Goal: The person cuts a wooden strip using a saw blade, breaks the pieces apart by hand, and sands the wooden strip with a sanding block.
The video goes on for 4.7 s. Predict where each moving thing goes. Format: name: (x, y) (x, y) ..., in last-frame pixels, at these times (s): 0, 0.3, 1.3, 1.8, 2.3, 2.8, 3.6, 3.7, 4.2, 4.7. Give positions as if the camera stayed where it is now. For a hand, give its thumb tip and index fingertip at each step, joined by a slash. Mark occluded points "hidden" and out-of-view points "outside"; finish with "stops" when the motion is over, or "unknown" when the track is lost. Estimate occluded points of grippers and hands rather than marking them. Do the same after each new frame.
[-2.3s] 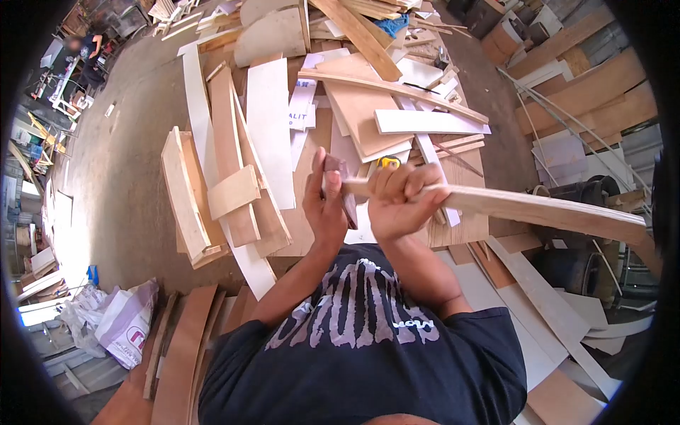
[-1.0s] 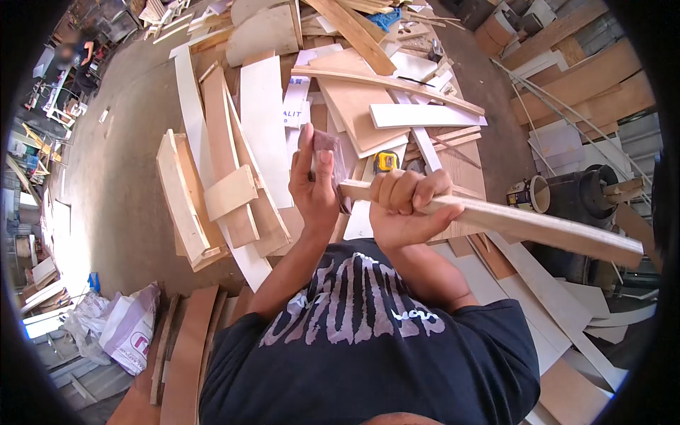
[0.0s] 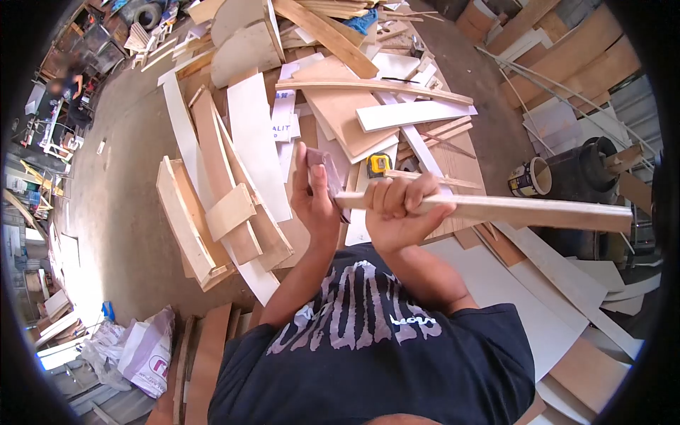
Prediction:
long plywood strip: (478, 208) (478, 207) (505, 164) (532, 164) (529, 156) (496, 219) (460, 211) (461, 178) (448, 173) (446, 196)
sanding block wrapped in sandpaper: (330, 183) (327, 186) (373, 186) (408, 172) (404, 184) (349, 206) (304, 185) (309, 186) (304, 185) (294, 183)
left hand: (323, 170)/(307, 151) (315, 172)/(299, 151) (365, 172)/(346, 154) (401, 156)/(379, 144) (396, 168)/(371, 154) (343, 189)/(320, 169) (290, 169)/(278, 148) (297, 172)/(283, 152) (287, 171)/(279, 153) (278, 170)/(271, 152)
right hand: (462, 210)/(413, 201) (464, 208)/(416, 201) (493, 164)/(454, 165) (518, 166)/(484, 169) (517, 160)/(480, 159) (477, 219)/(431, 211) (435, 207)/(385, 205) (433, 182)/(383, 185) (398, 175)/(349, 173) (391, 204)/(351, 200)

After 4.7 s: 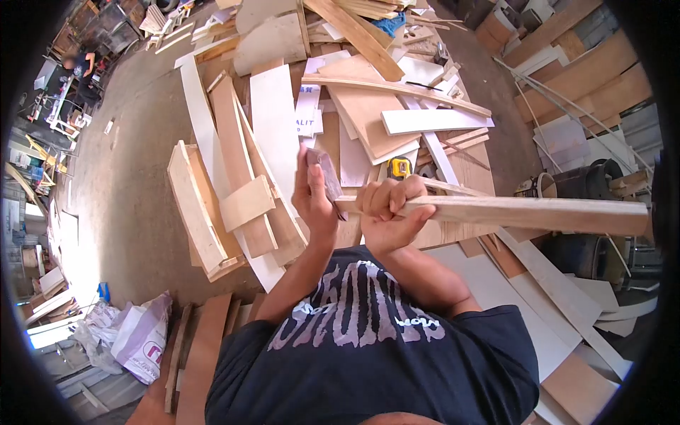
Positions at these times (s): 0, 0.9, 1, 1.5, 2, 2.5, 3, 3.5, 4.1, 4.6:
long plywood strip: (487, 210) (484, 189) (478, 210) (486, 194) (498, 223) (534, 192) (540, 174) (541, 177) (544, 166) (546, 170)
sanding block wrapped in sandpaper: (328, 182) (341, 194) (327, 186) (347, 201) (349, 201) (390, 186) (412, 192) (418, 166) (424, 178) (427, 180)
left hand: (314, 167)/(306, 148) (328, 177)/(319, 158) (312, 171)/(306, 152) (336, 182)/(325, 163) (336, 183)/(329, 164) (380, 168)/(364, 149) (405, 176)/(385, 159) (413, 152)/(394, 136) (408, 162)/(400, 145) (416, 164)/(406, 149)
right hand: (438, 214)/(395, 205) (455, 184)/(406, 180) (442, 209)/(398, 203) (456, 196)/(411, 186) (460, 224)/(416, 213) (510, 200)/(467, 194) (526, 177)/(488, 172) (530, 178)/(495, 174) (529, 168)/(496, 164) (531, 174)/(498, 171)

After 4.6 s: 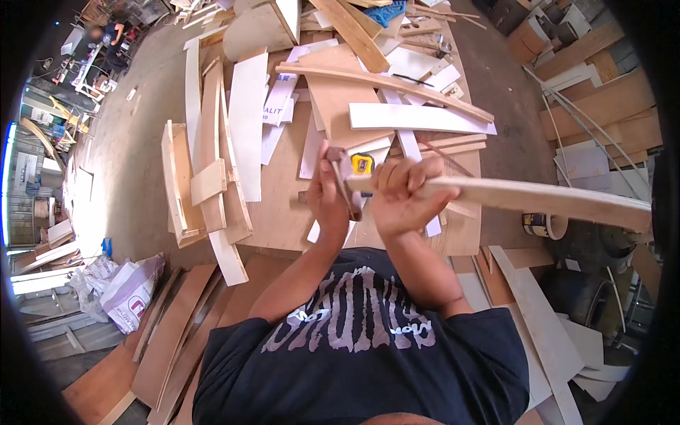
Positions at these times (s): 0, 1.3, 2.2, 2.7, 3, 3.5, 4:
long plywood strip: (494, 192) hidden (323, 217) (337, 161) (334, 153) (335, 180) (293, 228)
sanding block wrapped in sandpaper: (343, 183) (294, 192) (258, 196) (244, 190) (246, 192) (237, 192) (249, 183)
left hand: (324, 163)/(328, 145) (276, 171)/(282, 152) (241, 177)/(252, 160) (229, 174)/(253, 148) (232, 175)/(250, 150) (233, 176)/(231, 148) (242, 170)/(239, 151)

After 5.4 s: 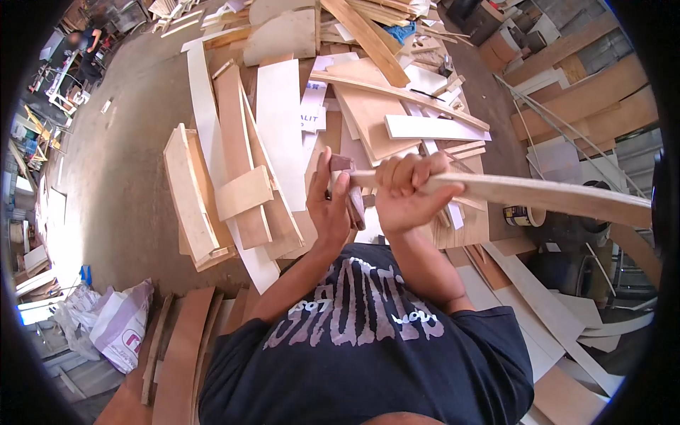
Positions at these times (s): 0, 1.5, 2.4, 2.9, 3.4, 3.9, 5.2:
long plywood strip: (495, 189) (494, 206) (524, 204) (524, 175) (526, 162) (534, 166) (535, 190)
sanding block wrapped in sandpaper: (346, 191) (344, 196) (379, 213) (394, 203) (409, 193) (412, 193) (405, 195)
left hand: (342, 176)/(324, 152) (338, 180)/(325, 157) (374, 199)/(362, 180) (390, 188)/(375, 172) (404, 177)/(392, 163) (407, 179)/(395, 163) (399, 182)/(387, 163)
right hand: (467, 192)/(418, 179) (453, 212)/(414, 206) (488, 206)/(450, 202) (489, 194)/(459, 196) (495, 169)/(468, 173) (500, 173)/(470, 174) (506, 201)/(473, 197)

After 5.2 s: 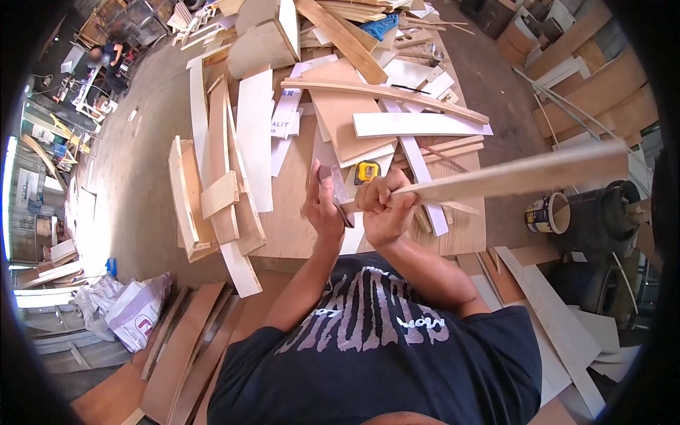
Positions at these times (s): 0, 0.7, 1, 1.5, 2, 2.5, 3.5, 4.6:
long plywood strip: (478, 184) (470, 187) (464, 165) (443, 168) (432, 251) (414, 261) (379, 172) (365, 157)
sanding block wrapped in sandpaper: (336, 195) (328, 194) (331, 197) (321, 204) (302, 215) (294, 228) (275, 207) (266, 199)
left hand: (325, 182)/(318, 163) (317, 181)/(309, 164) (322, 183)/(312, 162) (318, 188)/(299, 159) (303, 199)/(292, 177) (294, 211)/(293, 194) (272, 192)/(261, 173) (258, 184)/(259, 169)
right hand: (415, 200)/(384, 196) (415, 201)/(383, 202) (473, 162)/(433, 172) (459, 157)/(425, 167) (397, 246)/(357, 222) (359, 254)/(337, 231) (348, 179)/(317, 180) (323, 165)/(303, 177)

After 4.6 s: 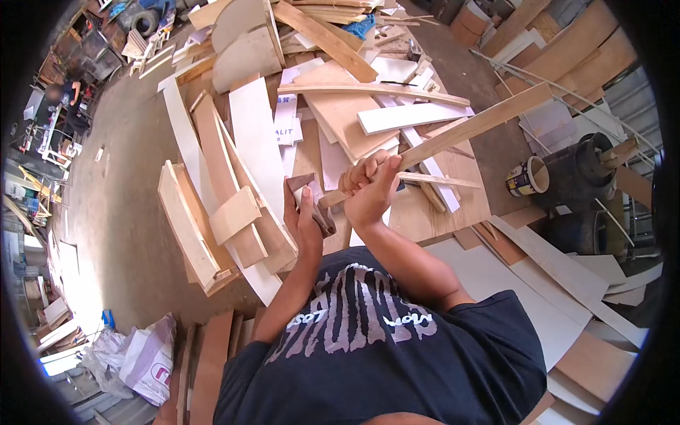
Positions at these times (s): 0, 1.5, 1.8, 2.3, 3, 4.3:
long plywood strip: (436, 145) (395, 119) (362, 116) (330, 110) (400, 110) (449, 149)
sanding block wrapped in sandpaper: (311, 205) (321, 205) (338, 208) (335, 208) (343, 206) (358, 207)
left hand: (304, 190)/(294, 176) (322, 187)/(310, 173) (341, 191)/(333, 176) (344, 194)/(326, 187) (345, 191)/(330, 182) (347, 204)/(347, 184)
right hand: (401, 155)/(371, 171) (398, 125)/(374, 112) (367, 160)/(346, 147) (350, 176)/(331, 169) (399, 159)/(366, 150) (468, 147)/(447, 137)

